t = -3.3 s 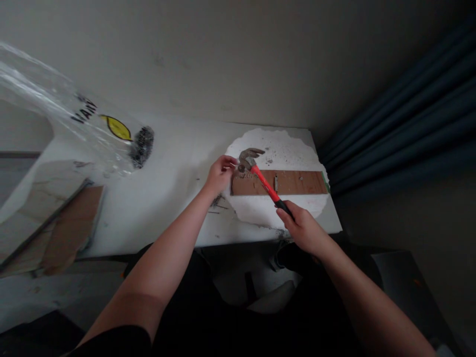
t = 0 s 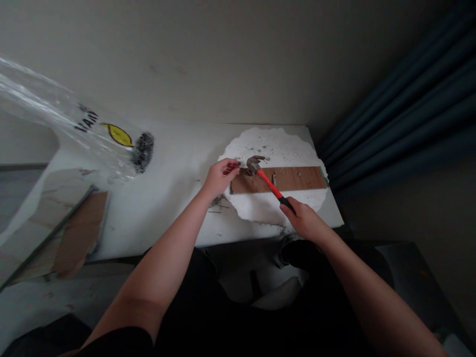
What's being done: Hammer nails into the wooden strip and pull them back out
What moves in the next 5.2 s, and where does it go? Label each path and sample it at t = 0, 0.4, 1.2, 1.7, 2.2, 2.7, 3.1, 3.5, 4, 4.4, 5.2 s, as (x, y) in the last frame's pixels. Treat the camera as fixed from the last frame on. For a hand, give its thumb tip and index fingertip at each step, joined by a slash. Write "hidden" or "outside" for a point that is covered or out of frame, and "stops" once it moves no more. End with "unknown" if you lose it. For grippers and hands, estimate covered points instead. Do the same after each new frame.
claw hammer with red and black handle: (269, 183) (269, 184) (269, 184) (266, 179) (265, 182) (270, 180) (267, 182) (270, 180) (266, 183) (267, 182) (284, 177)
small metal nail: (239, 166) (244, 171) (244, 172) (244, 173) (244, 173) (245, 173) (244, 173) (244, 174) (244, 174) (244, 174) hidden
left hand: (239, 170)/(238, 167) (243, 175)/(243, 172) (243, 175)/(244, 170) (244, 176)/(238, 162) (244, 175)/(237, 158) (244, 176)/(238, 160) (243, 176)/(238, 161) (239, 175)/(235, 161) (227, 171)/(226, 159) (224, 169)/(222, 159) (214, 201)/(213, 197)
right hand: (282, 207)/(284, 211) (282, 207)/(284, 211) (282, 207)/(284, 211) (281, 206)/(282, 211) (280, 208)/(283, 214) (282, 208)/(284, 213) (281, 208)/(283, 214) (282, 207)/(283, 213) (280, 210)/(280, 214) (278, 211)/(277, 213) (294, 200)/(295, 207)

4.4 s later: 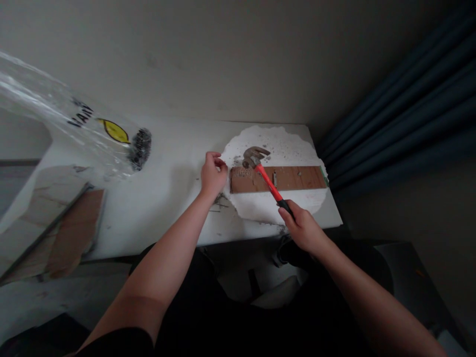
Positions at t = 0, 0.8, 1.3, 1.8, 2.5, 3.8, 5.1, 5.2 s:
claw hammer with red and black handle: (268, 181) (285, 176) (287, 178) (287, 178) (287, 178) (286, 175) (271, 180) (270, 178)
small metal nail: hidden hidden hidden (231, 167) (246, 171) stops
left hand: (223, 168)/(221, 157) (213, 200)/(212, 196) (207, 201)/(209, 197) (231, 169)/(228, 165) (246, 171)/(246, 165) (247, 172)/(246, 160) stops
right hand: (278, 211)/(278, 212) (295, 199)/(296, 206) (298, 200)/(301, 205) (297, 200)/(300, 205) (297, 201)/(301, 206) (297, 201)/(296, 206) (284, 206)/(286, 214) (284, 207)/(286, 214)

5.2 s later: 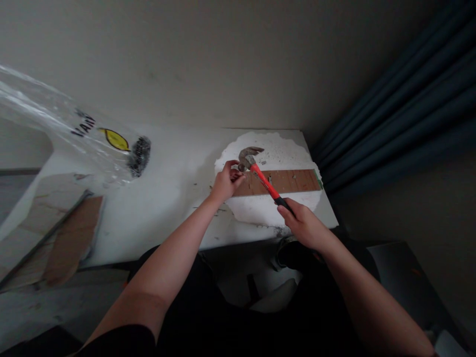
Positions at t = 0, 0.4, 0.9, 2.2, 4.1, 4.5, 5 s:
small metal nail: hidden hidden hidden hidden hidden (216, 186) (243, 175)
left hand: (244, 179)/(239, 166) (243, 178)/(238, 165) (243, 179)/(238, 165) (236, 181)/(235, 162) (218, 203)/(218, 199) (212, 187)/(210, 185) (243, 174)/(241, 170)

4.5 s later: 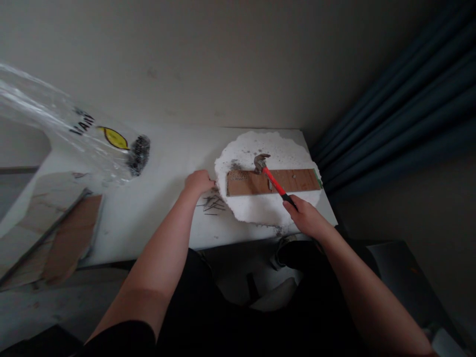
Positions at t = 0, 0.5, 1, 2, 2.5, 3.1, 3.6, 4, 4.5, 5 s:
small metal nail: (216, 184) (243, 173) (245, 172) (247, 172) (248, 174) stops
left hand: (212, 185)/(210, 183) (243, 173)/(241, 169) (243, 173)/(245, 171) (246, 175)/(246, 172) (247, 177)/(244, 169) (246, 176)/(239, 166) (246, 177)/(238, 167) (245, 177)/(239, 168) (231, 172)/(227, 162) (226, 171)/(224, 161)

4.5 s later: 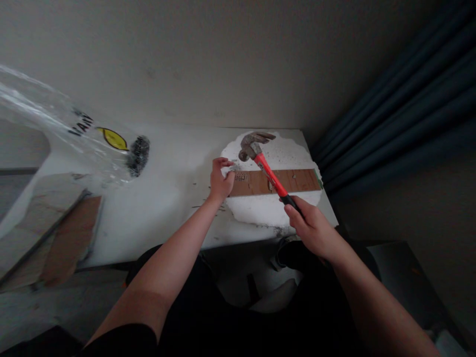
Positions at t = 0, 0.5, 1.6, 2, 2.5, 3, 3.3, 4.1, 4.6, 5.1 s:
small metal nail: hidden hidden hidden (210, 172) (241, 170) (246, 173) stops
left hand: (231, 173)/(226, 162) (226, 172)/(223, 161) (211, 203)/(207, 198) (210, 175)/(208, 173) (242, 172)/(239, 169) (245, 176)/(245, 174) (245, 176)/(245, 174) (245, 176)/(245, 174) (246, 177)/(242, 170) (245, 178)/(242, 168)

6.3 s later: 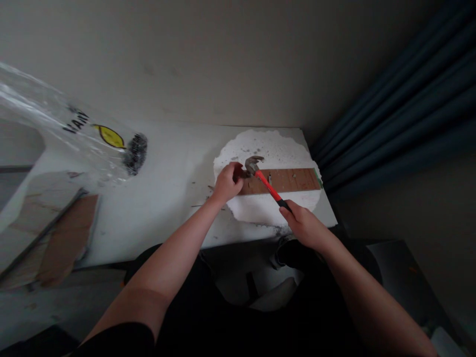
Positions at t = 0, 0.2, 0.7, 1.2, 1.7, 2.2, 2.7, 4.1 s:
claw hammer with red and black handle: (268, 185) (274, 179) (285, 174) (282, 176) (281, 177) (280, 177) (275, 175) (268, 181)
left hand: (239, 179)/(242, 168) (240, 177)/(245, 173) (250, 176)/(251, 177) (255, 174)/(257, 174) (245, 174)/(245, 172) (245, 175)/(245, 173) stops
right hand: (280, 208)/(283, 215) (286, 204)/(286, 209) (295, 199)/(294, 204) (293, 200)/(292, 205) (294, 201)/(294, 207) (292, 201)/(293, 207) (286, 200)/(287, 206) (281, 207)/(282, 213)

